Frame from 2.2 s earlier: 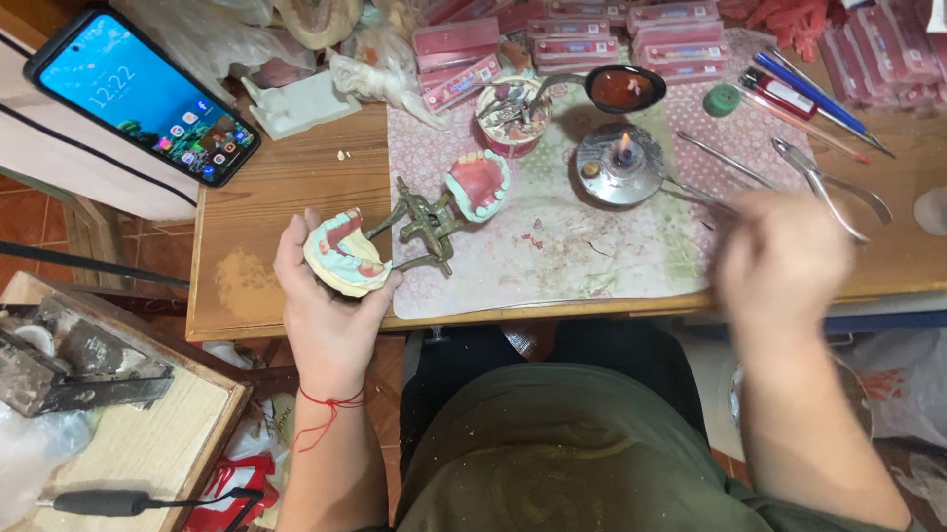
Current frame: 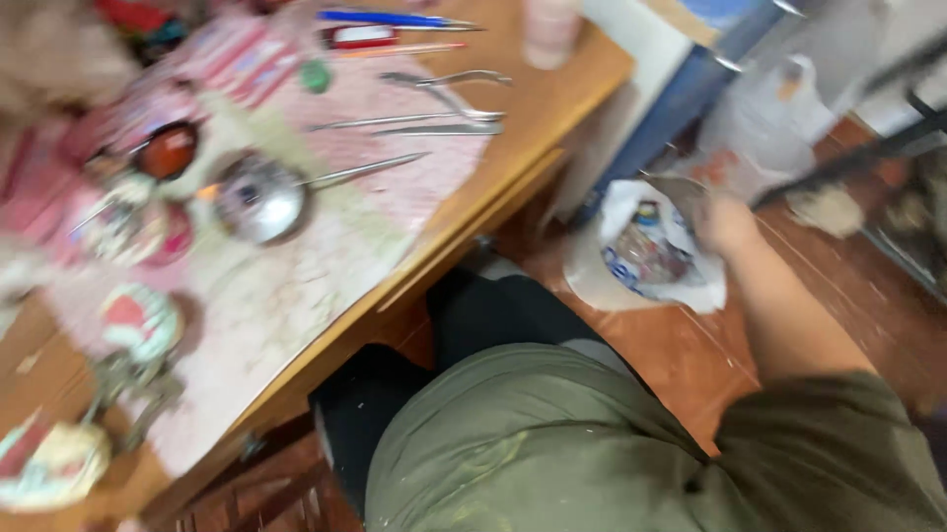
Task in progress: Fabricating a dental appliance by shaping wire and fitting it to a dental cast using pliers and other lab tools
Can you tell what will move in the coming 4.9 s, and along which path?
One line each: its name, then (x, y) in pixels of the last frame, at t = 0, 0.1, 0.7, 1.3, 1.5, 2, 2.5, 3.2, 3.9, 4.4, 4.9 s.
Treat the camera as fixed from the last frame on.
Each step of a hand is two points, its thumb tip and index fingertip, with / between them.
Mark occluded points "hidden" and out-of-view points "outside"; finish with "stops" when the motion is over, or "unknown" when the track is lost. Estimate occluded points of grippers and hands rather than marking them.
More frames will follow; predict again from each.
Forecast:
round bin lid: (681, 199) (686, 206) (641, 281) hidden hidden hidden hidden hidden hidden hidden hidden
wooden drawer of wires and small supplies: hidden hidden outside (214, 522) outside stops
wooden drawer of hand tools: (473, 229) (473, 229) (491, 222) (513, 315) stops
red and black wire cutters: hidden hidden hidden (488, 256) (488, 256) (517, 256) (542, 256) (480, 324) (372, 358) outside (175, 486)
coil of steel wire: hidden hidden hidden hidden (304, 456) (304, 456) (304, 456) (308, 469) (239, 527) (271, 520) outside
right hand: (689, 216)/(700, 220) (684, 239)/(693, 240) (504, 267)/(482, 250) (586, 327)/(606, 321) (535, 303)/(545, 270) unknown

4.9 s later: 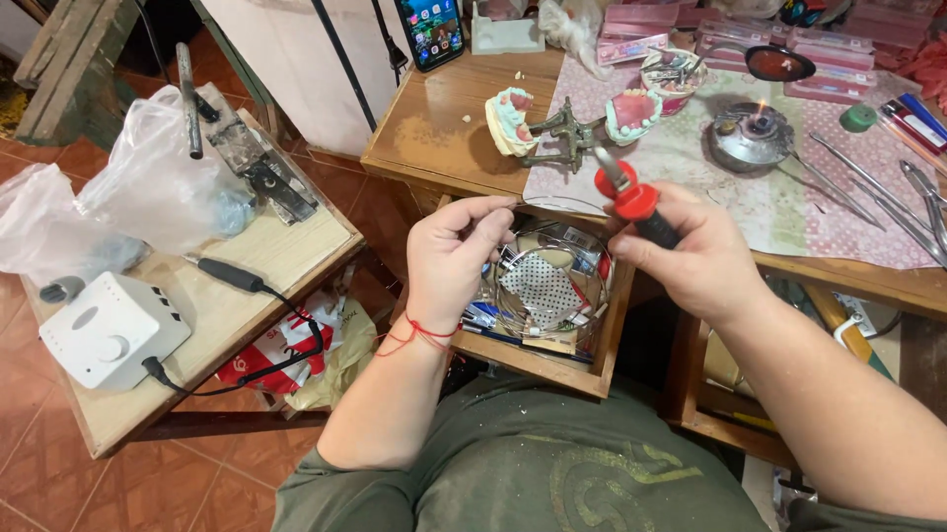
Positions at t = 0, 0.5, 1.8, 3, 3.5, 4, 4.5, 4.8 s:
red and black wire cutters: (627, 192) (603, 205) (552, 279) stops
coil of steel wire: (545, 254) (540, 272) (471, 256) stops
left hand: (508, 214)/(509, 200) (477, 244)/(481, 269) (503, 295)/(523, 255) stops
right hand: (608, 246)/(619, 242) (593, 251)/(604, 244) (592, 312)/(563, 308) stops

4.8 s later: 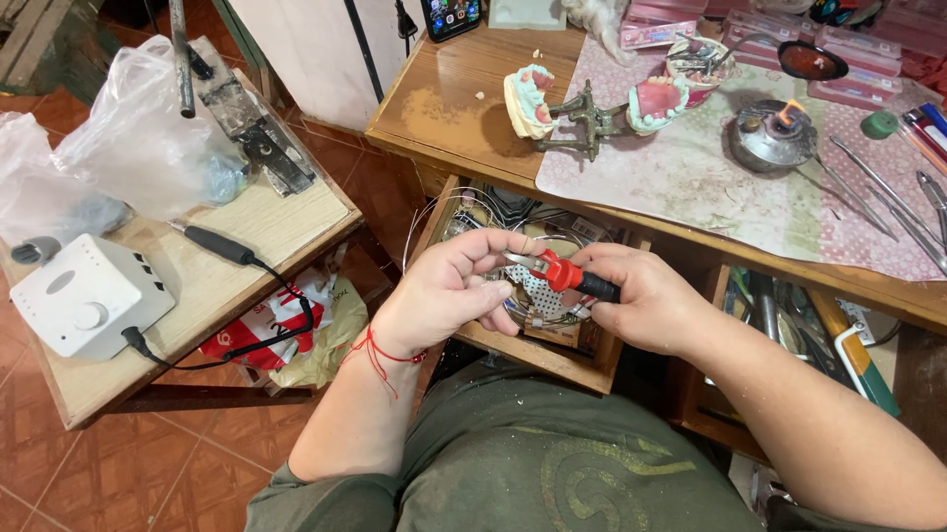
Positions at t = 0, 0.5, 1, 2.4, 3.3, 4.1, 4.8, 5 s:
red and black wire cutters: (559, 272) (562, 283) (545, 294) (585, 298) (619, 260) (549, 275) stops
coil of steel wire: (471, 241) (471, 226) (546, 258) (546, 258) (533, 256) (472, 238) (470, 245) (469, 245)
left hand: (507, 292)/(530, 246) (520, 293)/(537, 271) (511, 273)/(512, 296) (519, 299)/(544, 287) (462, 227)/(474, 256) (488, 283)/(496, 241) (497, 295)/(522, 255) (497, 296)/(522, 254)
right hand: (597, 308)/(570, 304) (598, 306)/(566, 228) (573, 302)/(557, 270) (567, 325)/(559, 307) (581, 301)/(575, 276) (574, 306)/(564, 301) (578, 311)/(560, 309) (578, 310)/(558, 308)

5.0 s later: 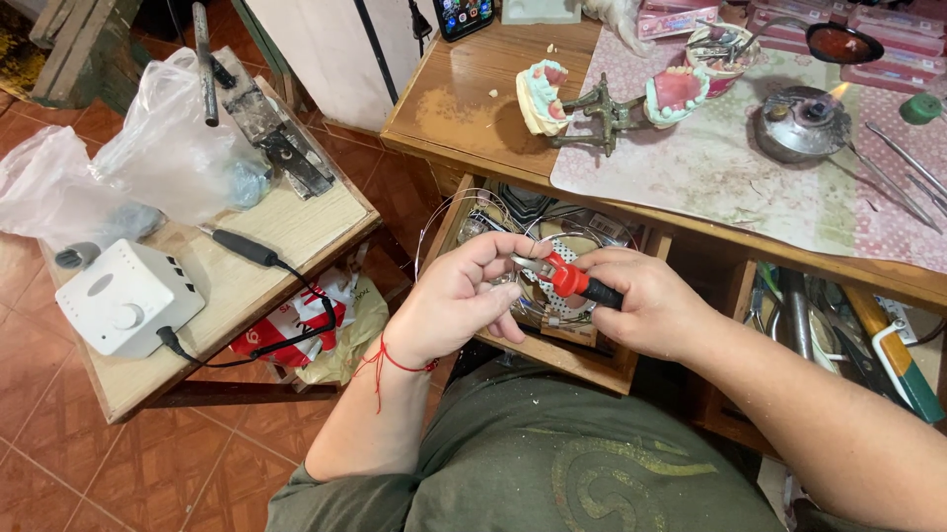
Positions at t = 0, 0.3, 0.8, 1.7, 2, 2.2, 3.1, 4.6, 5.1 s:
wooden drawer of wires and small supplies: (550, 296) (550, 296) (550, 296) (550, 296) (550, 296) (550, 296) (549, 217) (556, 201) (556, 201)
wooden drawer of hand tools: (836, 358) (836, 358) (836, 358) (836, 358) (836, 358) (836, 358) (909, 293) (871, 256) (871, 256)
red and black wire cutters: (564, 275) (564, 275) (564, 276) (624, 284) (849, 351) (896, 359) (907, 293) hidden hidden
coil of steel wire: (485, 244) (486, 243) (485, 245) (568, 260) (568, 260) (568, 260) hidden hidden hidden
steel bending pliers: hidden hidden hidden hidden outside outside outside hidden (848, 254)
left hand: (512, 295)/(538, 252) (512, 296)/(540, 252) (511, 298)/(538, 255) (502, 294)/(502, 313) (557, 317)/(543, 314) (565, 331)/(554, 339) (531, 284)/(528, 287) (473, 114)/(474, 103) (508, 148)/(506, 137)
right hand: (597, 308)/(576, 306) (597, 308)/(577, 306) (599, 308)/(585, 292) (661, 309)/(636, 272) (857, 419)/(877, 361) (868, 405)/(924, 374) (866, 336)/outside unknown

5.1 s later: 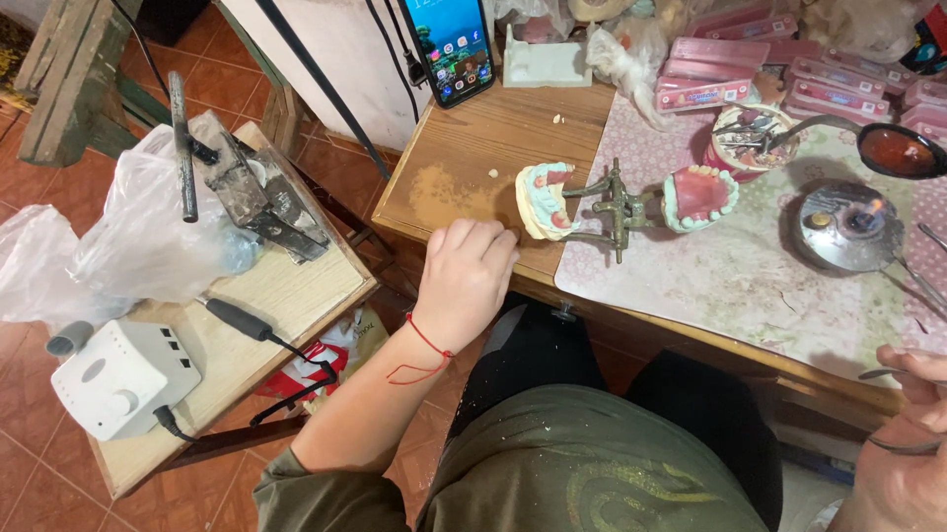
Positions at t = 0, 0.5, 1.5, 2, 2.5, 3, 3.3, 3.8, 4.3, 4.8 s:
short piece of steel wire: hidden (535, 276) (688, 327) (684, 359) (658, 333) (646, 352) (650, 357) (654, 363) (667, 374) (679, 408)
steel bending pliers: (903, 377) (937, 389) (772, 296) (728, 341) (670, 354) (675, 369) (676, 373) (680, 378) (688, 386) (688, 409)
left hand: (514, 251)/(512, 239) (522, 274)/(529, 273) (650, 314)/(667, 326) (683, 365)/(676, 356) (651, 335)/(645, 332) (657, 359)/(648, 352) (664, 364)/(652, 360) (668, 370)/(656, 365) (678, 382)/(677, 367) (684, 412)/(689, 413)
right hand: (938, 401)/(909, 394) (904, 390)/(887, 387) (708, 336)/(711, 327) (689, 360)/(690, 356) (660, 374)/(643, 370) (666, 379)/(648, 376) (675, 377)/(661, 379) (678, 374)/(663, 385) (679, 380)/(657, 397) (662, 381)/(654, 404)

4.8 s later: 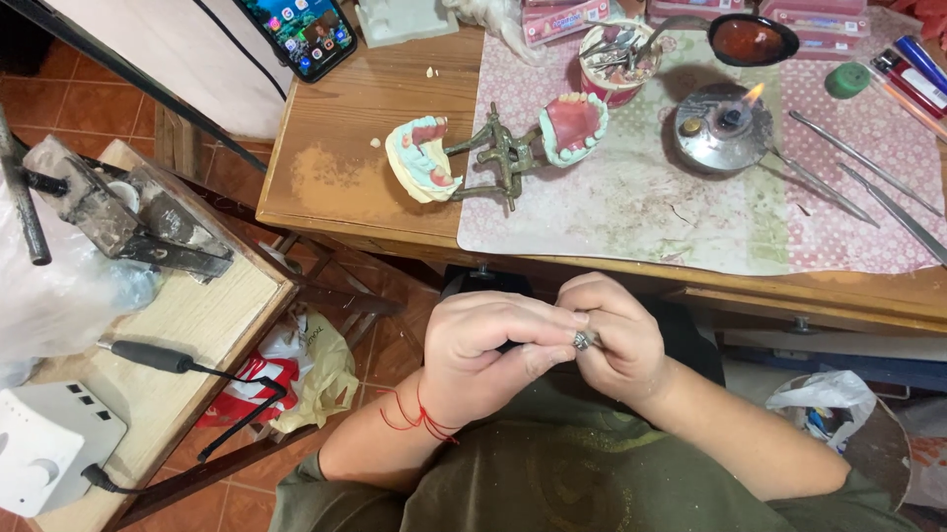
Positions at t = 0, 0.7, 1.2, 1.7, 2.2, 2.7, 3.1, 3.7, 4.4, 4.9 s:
short piece of steel wire: (577, 341) (576, 346) (572, 333) (584, 305) (585, 220) (585, 144) (585, 144) (588, 143) (597, 226) (590, 233)
steel bending pliers: (587, 340) (591, 346) (588, 336) (621, 248) (682, 200) (674, 198) (668, 205) (674, 199) (613, 240) (607, 249)
left hand: (570, 346)/(574, 345) (574, 351)/(571, 348) (570, 339)/(570, 335) (584, 303)/(584, 312) (589, 200)/(587, 203) (578, 150)/(575, 145) (577, 147)/(576, 142) (578, 146)/(581, 142) (592, 233)/(582, 232) (586, 243)/(577, 241)
right hand: (564, 318)/(566, 342) (577, 326)/(572, 369) (567, 330)/(567, 361) (582, 315)/(586, 315) (633, 240)/(630, 225) (632, 234)/(630, 221) (631, 235)/(627, 224) (632, 238)/(629, 222) (631, 304)/(579, 262) (622, 306)/(576, 275)

